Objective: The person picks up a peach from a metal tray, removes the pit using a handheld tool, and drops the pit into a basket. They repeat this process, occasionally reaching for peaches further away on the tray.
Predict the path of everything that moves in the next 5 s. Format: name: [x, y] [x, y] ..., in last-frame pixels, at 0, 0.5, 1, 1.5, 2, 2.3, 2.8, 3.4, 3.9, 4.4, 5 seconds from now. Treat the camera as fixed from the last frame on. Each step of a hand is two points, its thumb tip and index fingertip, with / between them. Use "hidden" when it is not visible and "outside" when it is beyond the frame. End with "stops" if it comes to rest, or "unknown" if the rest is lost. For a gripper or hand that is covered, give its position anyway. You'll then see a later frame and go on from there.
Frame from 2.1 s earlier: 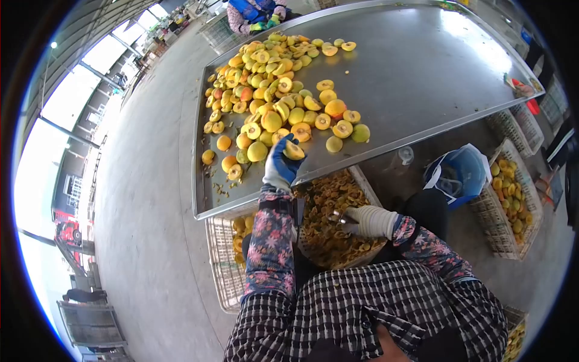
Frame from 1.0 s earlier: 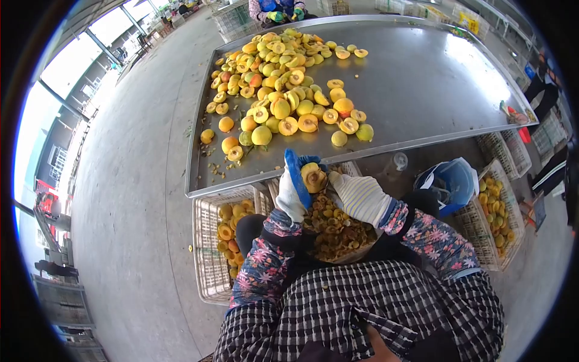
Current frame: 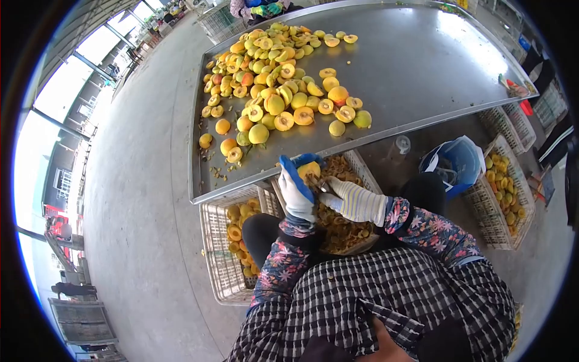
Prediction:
metal pitting tool: [321, 185] [321, 182] [341, 215] [344, 208] [339, 202] [331, 164] [316, 170] [322, 172] [321, 175] [320, 180] [336, 199]
yellow peach half: [308, 172] [316, 172] [282, 178] hidden hidden hidden hidden hidden hidden hidden hidden
orange peach half: [304, 116] [304, 116] [304, 116] [304, 116] [304, 116] [287, 150] [301, 164] [310, 161] [312, 165] stops
left hand: [280, 158]/[308, 156] [292, 143]/[323, 154] [265, 161]/[276, 156] [288, 117]/[282, 118] [305, 110]/[306, 111] [263, 139]/[280, 127] [274, 154]/[301, 147] [294, 154]/[301, 143] [297, 163]/[307, 147] [291, 151]/[310, 151] [289, 150]/[307, 145]
right hand: [321, 198]/[319, 190] [325, 194]/[326, 204] [348, 225]/[348, 214] [350, 216]/[354, 210] [347, 211]/[347, 203] [337, 178]/[331, 160] [323, 182]/[325, 168] [325, 188]/[326, 178] [324, 183]/[323, 191] [330, 181]/[329, 204] [346, 205]/[351, 216]

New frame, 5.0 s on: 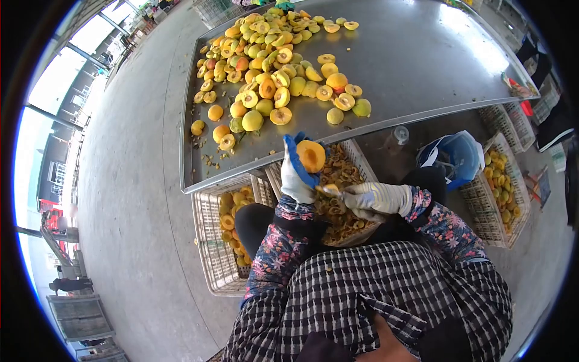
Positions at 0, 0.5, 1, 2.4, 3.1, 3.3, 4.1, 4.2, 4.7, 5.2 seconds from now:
metal pitting tool: [335, 192] [346, 202] [339, 195] [317, 174] [321, 174] [323, 178] [338, 190] [344, 193] [345, 191] [336, 154]
yellow-orange peach half: [280, 116] [280, 116] [290, 119] [304, 160] [314, 161] [318, 164] [255, 170] hidden hidden hidden
small yellow-green peach half: [335, 116] [335, 116] [335, 116] [335, 116] [335, 116] [335, 116] [335, 116] [335, 116] [338, 111] [304, 147]
left hand: [285, 138]/[304, 133] [225, 152]/[226, 147] [297, 115]/[284, 112] [278, 142]/[307, 144] [296, 139]/[317, 147] [304, 138]/[325, 149] [242, 150]/[252, 153] [241, 162]/[241, 165] [346, 116]/[331, 100] [283, 130]/[308, 127]
right hand: [346, 199]/[350, 210] [354, 212]/[343, 200] [347, 201]/[334, 184] [319, 188]/[321, 173] [327, 186]/[330, 174] [329, 190]/[333, 178] [344, 202]/[338, 190] [356, 204]/[344, 189] [363, 202]/[342, 191] [342, 172]/[342, 153]

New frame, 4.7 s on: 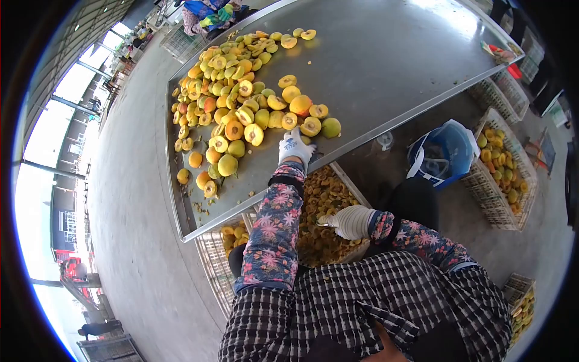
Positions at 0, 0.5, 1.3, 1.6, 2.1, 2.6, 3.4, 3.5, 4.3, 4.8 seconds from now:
metal pitting tool: [325, 222] [295, 201] [294, 213] [288, 223] [283, 220] [275, 222] [290, 210] [288, 208] [293, 213] [285, 216]
small yellow-green peach half: [305, 138] [268, 195] [279, 211] [270, 218] [267, 218] [262, 218] [273, 214] [271, 212] stops
left hand: [313, 143]/[296, 128] [243, 185]/[267, 174] [251, 198]/[280, 197] [234, 209]/[266, 201] [238, 212]/[265, 205] [233, 215]/[261, 206] [245, 201]/[268, 195] [245, 198]/[268, 196] [253, 199]/[276, 194] [248, 199]/[273, 194]
right hand: [344, 230]/[322, 222] [304, 219]/[302, 199] [306, 225]/[298, 208] [293, 235]/[292, 218] [286, 237]/[280, 226] [275, 242]/[276, 229] [290, 227]/[288, 210] [289, 228]/[289, 213] [291, 230]/[285, 219] [284, 235]/[284, 227]

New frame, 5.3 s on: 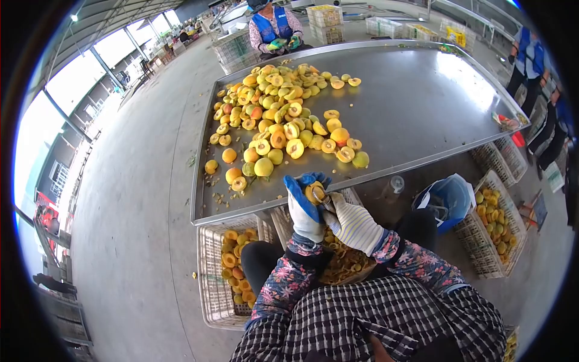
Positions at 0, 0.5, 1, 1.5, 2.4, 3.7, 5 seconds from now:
metal pitting tool: [325, 201] [323, 206] [326, 211] [329, 214] [335, 214] [330, 200] [346, 237]
small yellow-green peach half: [315, 193] [315, 199] [320, 200] [319, 206] [328, 209] [306, 202] hidden
left hand: [289, 181]/[311, 178] [290, 183]/[314, 183] [312, 182]/[325, 189] [321, 194]/[316, 172] [324, 188]/[332, 195] [283, 182]/[297, 187] [352, 165]/[343, 152]
right hand: [326, 215]/[331, 195] [329, 224]/[331, 206] [328, 226]/[326, 214] [327, 226]/[322, 213] [337, 224]/[335, 227] [332, 216]/[335, 209] [350, 243]/[353, 238]

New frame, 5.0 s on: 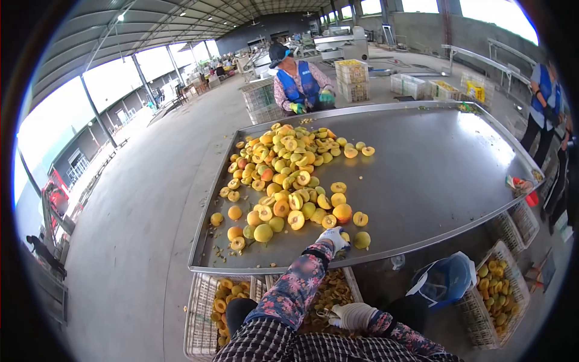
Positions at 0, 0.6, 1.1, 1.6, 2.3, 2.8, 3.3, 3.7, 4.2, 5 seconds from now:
metal pitting tool: [327, 314] [311, 274] [308, 282] [304, 280] [303, 284] [313, 288] [309, 286] [306, 291] [302, 290] [308, 289]
pale yellow peach half: [345, 237] [298, 268] [294, 277] [292, 275] [293, 276] [302, 285] [297, 278] [298, 279] [295, 283] [304, 284]
left hand: [348, 244]/[342, 230] [281, 255]/[298, 251] [279, 263]/[292, 261] [276, 262]/[290, 259] [301, 273]/[297, 260] [309, 282]/[301, 269] [277, 262]/[300, 262] [278, 262]/[302, 265] [275, 267]/[299, 267] [297, 260]/[314, 276]
right hand: [329, 321]/[335, 315] [311, 289]/[318, 279] [306, 293]/[314, 278] [306, 292]/[314, 282] [304, 295]/[310, 277] [319, 297]/[323, 289] [310, 298]/[315, 287] [304, 304]/[302, 299] [296, 299]/[299, 299] [306, 299]/[305, 298]

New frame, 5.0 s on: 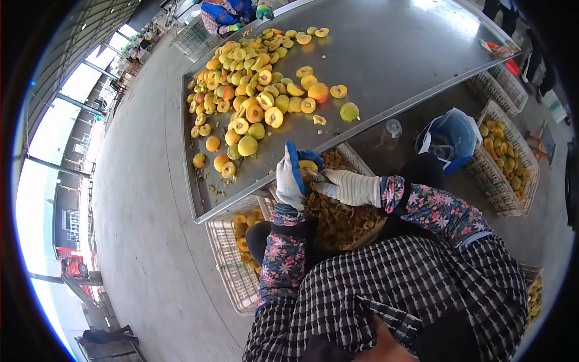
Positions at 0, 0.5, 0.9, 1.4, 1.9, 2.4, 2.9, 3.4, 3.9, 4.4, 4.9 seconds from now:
metal pitting tool: [315, 176] [319, 178] [317, 173] [341, 209] [340, 197] [345, 193] [305, 166] [304, 174] [307, 181] [309, 183] [307, 172]
green-skinned peach half: [349, 111] [349, 111] [349, 111] [349, 111] [349, 112] [295, 138] [292, 161] [288, 169] [293, 174] [297, 172] [302, 162]
left hand: [288, 145]/[315, 158] [295, 144]/[318, 156] [288, 143]/[307, 148] [234, 183]/[226, 182] [356, 119]/[351, 103] [274, 131]/[291, 119] [280, 156]/[285, 143] [266, 163]/[279, 153] [269, 165]/[288, 161] [290, 157]/[303, 159] [281, 143]/[300, 146]
right hand: [317, 189]/[316, 188] [318, 189]/[321, 186] [319, 184]/[320, 189] [348, 216]/[341, 212] [349, 210]/[341, 202] [343, 202]/[343, 193] [310, 182]/[312, 162] [309, 192]/[312, 171] [315, 194]/[313, 175] [310, 198]/[311, 184] [318, 176]/[318, 193]

